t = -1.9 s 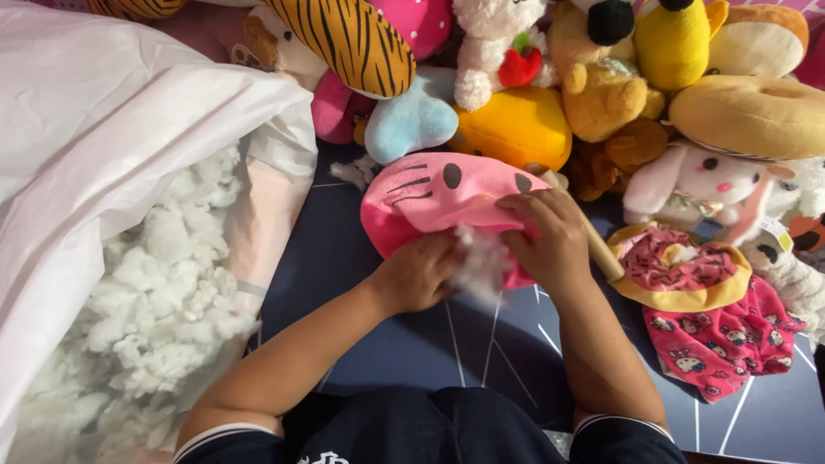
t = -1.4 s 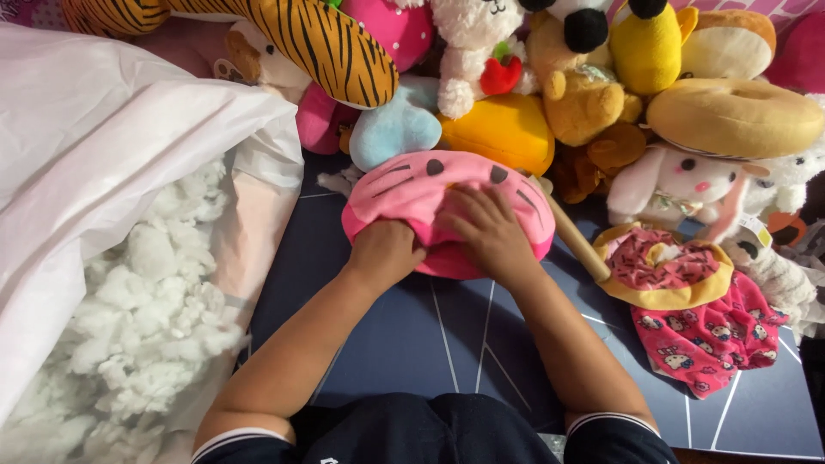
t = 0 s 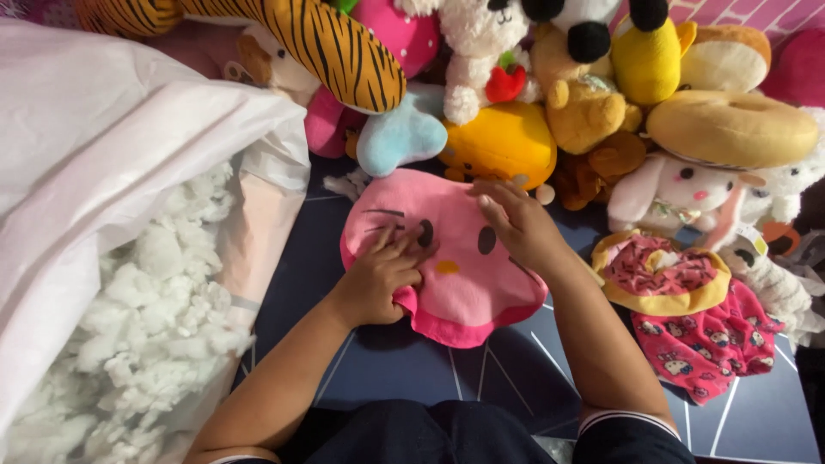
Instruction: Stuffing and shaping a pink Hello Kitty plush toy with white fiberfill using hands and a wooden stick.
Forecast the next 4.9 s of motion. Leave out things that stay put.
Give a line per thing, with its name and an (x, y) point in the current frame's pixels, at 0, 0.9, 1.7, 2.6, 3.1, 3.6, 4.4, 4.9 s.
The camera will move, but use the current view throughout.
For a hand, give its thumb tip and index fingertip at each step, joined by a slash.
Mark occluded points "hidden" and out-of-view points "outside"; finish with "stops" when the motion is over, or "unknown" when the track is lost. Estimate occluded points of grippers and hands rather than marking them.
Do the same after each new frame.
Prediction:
pink Hello Kitty plush: (443, 255) (446, 263) (456, 268) (463, 227) (457, 221) (459, 228) (444, 227) (447, 227)
white fiberfill clump: hidden hidden hidden hidden hidden hidden (172, 321) (205, 278)
left hand: (406, 292)/(415, 283) (402, 287)/(404, 294) (416, 290)/(413, 280) (403, 239)/(432, 220) (401, 260)/(438, 238) (412, 268)/(428, 272) (227, 347)/(116, 310) (231, 307)/(194, 275)
right hand: (477, 209)/(465, 187) (382, 243)/(373, 202) (437, 320)/(441, 238) (499, 289)/(509, 266) (454, 263)/(441, 250) (436, 280)/(427, 267) (467, 252)/(464, 215) (461, 253)/(456, 214)

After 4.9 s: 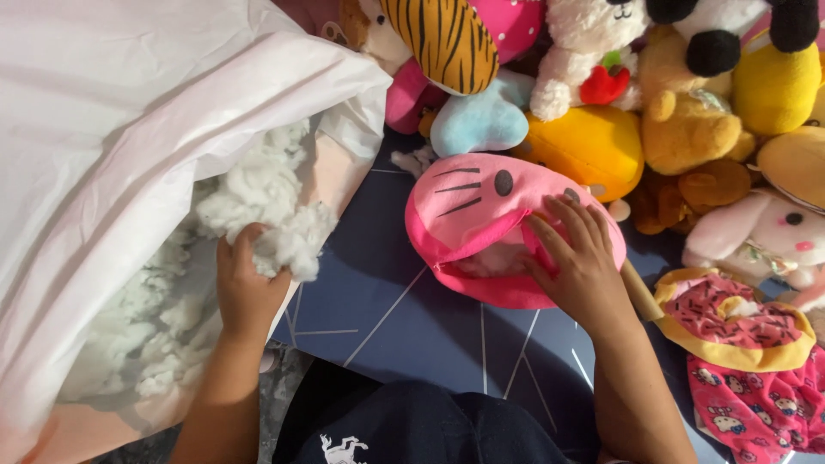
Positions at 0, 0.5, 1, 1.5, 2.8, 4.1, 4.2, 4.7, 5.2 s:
white fiberfill clump: (273, 229) (420, 288) (525, 272) (482, 231) hidden hidden hidden hidden hidden
left hand: (289, 262)/(266, 225) (419, 324)/(409, 274) (501, 282)/(516, 240) (478, 231)/(481, 214) (470, 318)/(461, 297) (458, 249)/(479, 223) (458, 244)/(478, 227) (471, 257)/(484, 258) (452, 244)/(474, 228)
right hand: (520, 255)/(525, 215) (538, 236)/(531, 201) (589, 247)/(563, 235) (518, 262)/(502, 249) (473, 236)/(473, 227) (477, 261)/(481, 240) (476, 268)/(482, 244) (464, 269)/(470, 245) (461, 271)/(472, 243)

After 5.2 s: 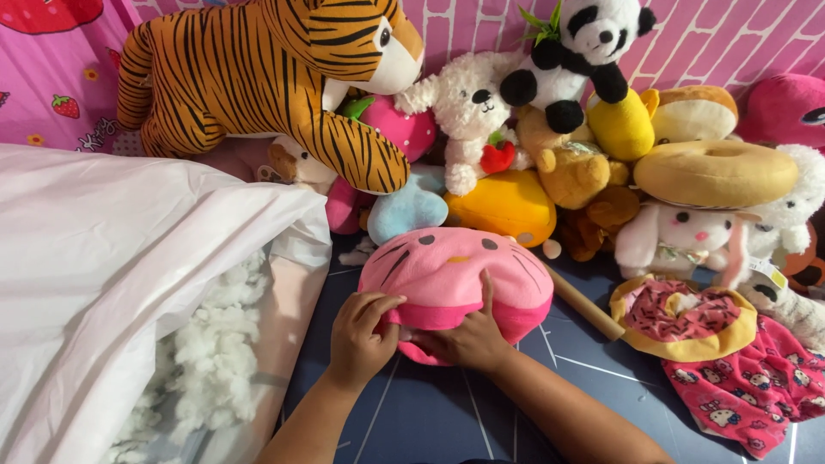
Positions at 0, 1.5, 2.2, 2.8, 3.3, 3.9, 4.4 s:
pink Hello Kitty plush: (455, 287) (454, 298) (471, 313) (467, 312) (466, 303) (464, 317) (460, 316)
wooden stick: (583, 303) (583, 303) (596, 237) (460, 274) (441, 279) (424, 305) (508, 238)
left hand: (392, 317)/(403, 298) (428, 326)/(411, 342) (473, 392)/(497, 386) (454, 387)/(473, 378) (436, 377)/(459, 373) (435, 392)/(464, 390) (435, 389)/(465, 387)
right hand: (415, 339)/(414, 310) (560, 275)/(573, 257) (602, 266)/(608, 250) (469, 293)/(458, 262) (446, 291)/(432, 263) (435, 318)/(421, 282) (509, 258)/(508, 232)

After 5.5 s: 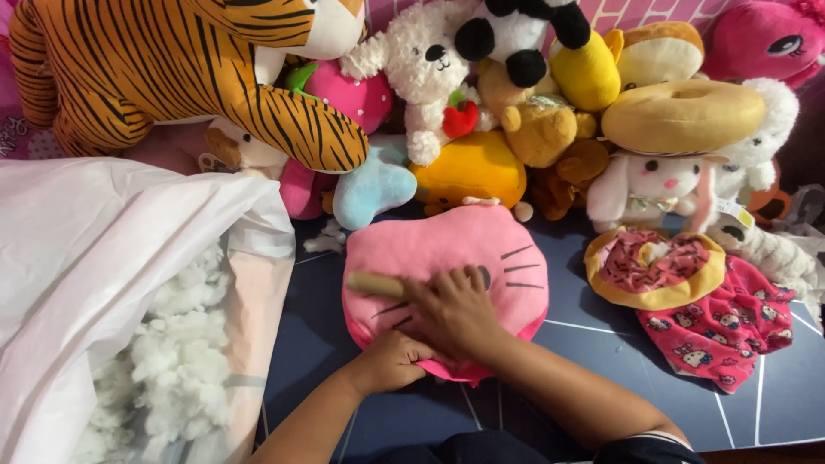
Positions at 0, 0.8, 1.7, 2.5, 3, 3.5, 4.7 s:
wooden stick: (412, 289) (421, 281) (407, 300) (439, 259) (471, 228) (428, 276) (408, 345)
left hand: (425, 370)/(449, 365) (425, 372)/(448, 365) (432, 365)/(442, 361) (429, 364)/(450, 359) (429, 367)/(453, 358) (427, 368)/(452, 359) (341, 236)/(338, 230)
right hand: (418, 304)/(406, 274) (442, 294)/(432, 261) (414, 313)/(405, 279) (453, 275)/(448, 245) (471, 239)/(473, 217) (435, 292)/(426, 257) (436, 343)/(419, 329)

